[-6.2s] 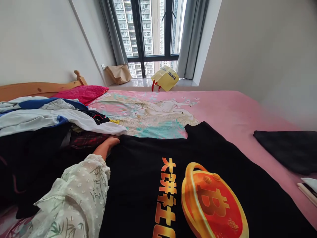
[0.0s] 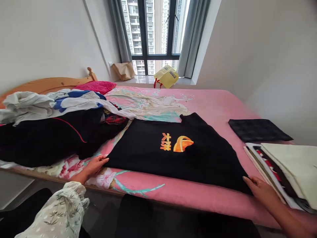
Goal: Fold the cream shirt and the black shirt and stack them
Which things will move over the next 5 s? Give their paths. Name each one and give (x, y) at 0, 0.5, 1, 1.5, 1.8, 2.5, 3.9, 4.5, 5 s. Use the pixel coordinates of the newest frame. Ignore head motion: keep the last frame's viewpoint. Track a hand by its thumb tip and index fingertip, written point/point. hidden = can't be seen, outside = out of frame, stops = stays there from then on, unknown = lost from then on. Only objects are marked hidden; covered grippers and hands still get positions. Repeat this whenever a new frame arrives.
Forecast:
black T-shirt with orange print: (176, 152) (168, 153) (173, 159) (174, 158) (174, 160) (170, 155) (178, 150) (174, 153) (174, 152)
right hand: (241, 177)/(245, 184) (252, 176)/(254, 185) (252, 187)/(255, 187) (218, 190)/(212, 181) (221, 188)/(215, 179) (226, 181)/(220, 171) (212, 179)/(207, 165) stops

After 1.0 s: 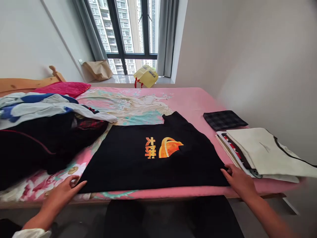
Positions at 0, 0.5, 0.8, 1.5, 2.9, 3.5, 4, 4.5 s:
black T-shirt with orange print: (156, 157) (157, 156) (156, 158) (152, 154) (159, 148) (155, 151) stops
left hand: (81, 180)/(77, 176) (122, 180)/(124, 168) (127, 176)/(130, 165) (181, 158)/(186, 158) (179, 147)/(181, 147) (179, 157)/(180, 152) (177, 154)/(177, 151) unknown
right hand: (222, 168)/(224, 168) (196, 177)/(192, 170) (198, 175)/(194, 168) (202, 168)/(197, 160) (191, 168)/(186, 157) stops

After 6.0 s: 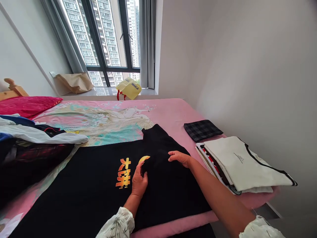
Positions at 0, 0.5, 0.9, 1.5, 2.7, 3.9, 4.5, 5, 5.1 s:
black T-shirt with orange print: (126, 182) (125, 183) (125, 181) (135, 169) (136, 166) (139, 166) (137, 170) (130, 179) (129, 181)
left hand: (146, 172)/(143, 161) (145, 170)/(142, 161) (145, 167)/(140, 159) (165, 156)/(175, 151) (165, 156)/(163, 142) (166, 148)/(163, 143) (164, 155)/(160, 153) (143, 200)/(153, 200) (139, 204)/(151, 200)
right hand: (167, 161)/(167, 158) (167, 152)/(167, 148) (181, 165)/(184, 165) (190, 174)/(190, 172) (177, 189)/(177, 172) (194, 185)/(189, 179) (165, 196)/(160, 183) (165, 203)/(161, 186) (168, 205)/(165, 188)

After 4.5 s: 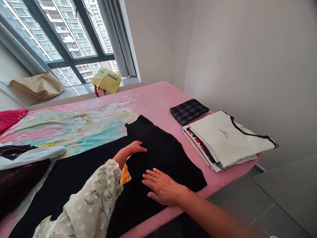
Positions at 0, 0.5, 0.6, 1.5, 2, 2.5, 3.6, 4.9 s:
black T-shirt with orange print: (116, 175) (110, 187) (109, 188) (107, 196) (109, 196) (106, 196) (109, 188) (112, 186)
left hand: (147, 149)/(144, 147) (127, 204)/(138, 201) (124, 209)/(137, 201) (132, 207)/(131, 198) (127, 171)/(127, 167) (145, 213)/(152, 195) (143, 161)/(149, 158) (134, 163)/(130, 162)
right hand: (149, 194)/(143, 182) (152, 200)/(147, 183) (156, 201)/(152, 183) (179, 202)/(173, 183) (178, 203)/(172, 185) (172, 201)/(164, 195) (168, 189)/(162, 179) (154, 148)/(157, 147)

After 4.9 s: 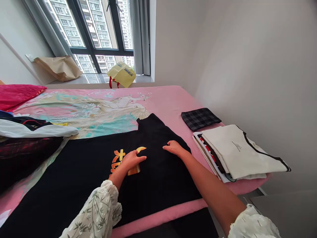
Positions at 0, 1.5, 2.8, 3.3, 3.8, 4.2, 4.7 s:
black T-shirt with orange print: (121, 173) (120, 168) (131, 194) (123, 195) (120, 196) (114, 195) (111, 196)
left hand: (145, 156)/(140, 155) (162, 159)/(162, 147) (31, 203)/(29, 199) (32, 189)/(29, 186) (27, 195)/(26, 189) (118, 211)/(127, 194) (160, 196)/(162, 176)
right hand: (164, 146)/(167, 146) (153, 123)/(157, 120) (192, 218)/(178, 207) (192, 212)/(180, 201) (201, 213)/(189, 207) (195, 214)/(180, 204) (186, 186)/(181, 182)

